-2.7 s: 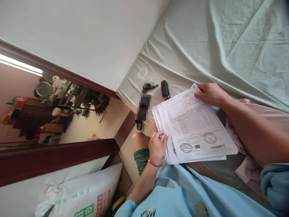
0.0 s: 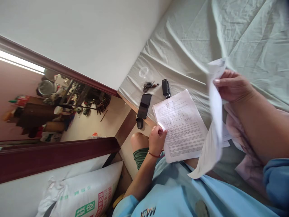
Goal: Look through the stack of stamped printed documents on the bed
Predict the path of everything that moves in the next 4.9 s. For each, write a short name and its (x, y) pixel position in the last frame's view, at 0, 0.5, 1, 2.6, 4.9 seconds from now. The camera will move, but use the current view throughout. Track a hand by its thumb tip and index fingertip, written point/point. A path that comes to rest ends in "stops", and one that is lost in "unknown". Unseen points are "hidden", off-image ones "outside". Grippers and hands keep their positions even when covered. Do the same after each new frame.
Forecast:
stack of stamped printed documents: (182, 127) (186, 133) (189, 126) (190, 120) (188, 118)
left hand: (165, 131)/(162, 134) (167, 127)/(165, 125) (169, 127)/(167, 125) (158, 125)/(156, 123) (159, 125)/(158, 125)

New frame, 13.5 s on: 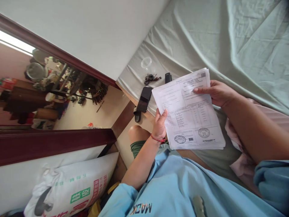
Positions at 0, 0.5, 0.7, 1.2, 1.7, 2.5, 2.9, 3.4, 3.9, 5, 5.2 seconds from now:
stack of stamped printed documents: (190, 111) (197, 118) (198, 122) (201, 126) (201, 126) (201, 127) (201, 127) (201, 127) (202, 128) (205, 128) (205, 128)
left hand: (167, 109)/(166, 104) (177, 109)/(177, 106) (179, 110)/(179, 106) (181, 113)/(180, 114) (177, 112)/(178, 113) (177, 112)/(176, 112) (178, 112)/(177, 116) (179, 113)/(178, 117) (179, 114)/(177, 118) (179, 116)/(177, 120) (180, 117)/(177, 121)
right hand: (191, 90)/(188, 88) (199, 81)/(193, 81) (195, 85)/(190, 84) (193, 90)/(186, 88) (192, 90)/(186, 92) (192, 91)/(189, 95) (191, 92)/(188, 95) (190, 91)/(186, 92) (190, 92)/(185, 93) (190, 91)/(185, 92) (190, 94)/(184, 93)

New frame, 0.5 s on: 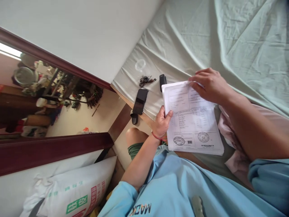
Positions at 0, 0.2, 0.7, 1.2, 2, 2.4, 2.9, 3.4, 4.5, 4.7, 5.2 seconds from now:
stack of stamped printed documents: (192, 118) (193, 122) (196, 126) (196, 125) (196, 127) (196, 127) (196, 127) (197, 127) (200, 127) stops
left hand: (173, 110)/(172, 107) (174, 110)/(174, 107) (176, 114)/(175, 114) (172, 113)/(173, 114) (173, 113)/(172, 112) (174, 113)/(173, 117) (174, 114)/(173, 117) (174, 115)/(173, 119) (174, 117)/(173, 121) (175, 118)/(173, 121) (176, 119)/(174, 124)
right hand: (192, 82)/(187, 81) (189, 85)/(184, 84) (186, 91)/(180, 89) (186, 91)/(180, 93) (185, 92)/(183, 95) (185, 93)/(182, 95) (184, 92)/(180, 93) (184, 93)/(179, 94) (183, 92)/(179, 93) (183, 95)/(178, 94) (184, 96)/(180, 96)

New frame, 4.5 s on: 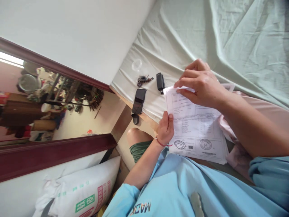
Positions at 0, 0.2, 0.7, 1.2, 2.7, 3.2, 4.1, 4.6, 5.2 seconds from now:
right hand: (178, 89)/(174, 91) (178, 92)/(173, 92) (178, 93)/(175, 94) (179, 97)/(175, 96) (181, 89)/(175, 93) (180, 89)/(175, 92) (179, 86)/(175, 91) stops

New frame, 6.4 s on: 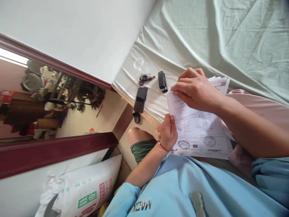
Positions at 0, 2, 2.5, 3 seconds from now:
stack of stamped printed documents: (200, 121) (193, 109) (194, 108) hidden
left hand: (172, 116)/(173, 123) (163, 93)/(162, 93) (165, 91)/(164, 92) unknown
right hand: (175, 91)/(170, 95) (168, 86)/(169, 87) (165, 80)/(159, 82) (170, 78)/(164, 78)

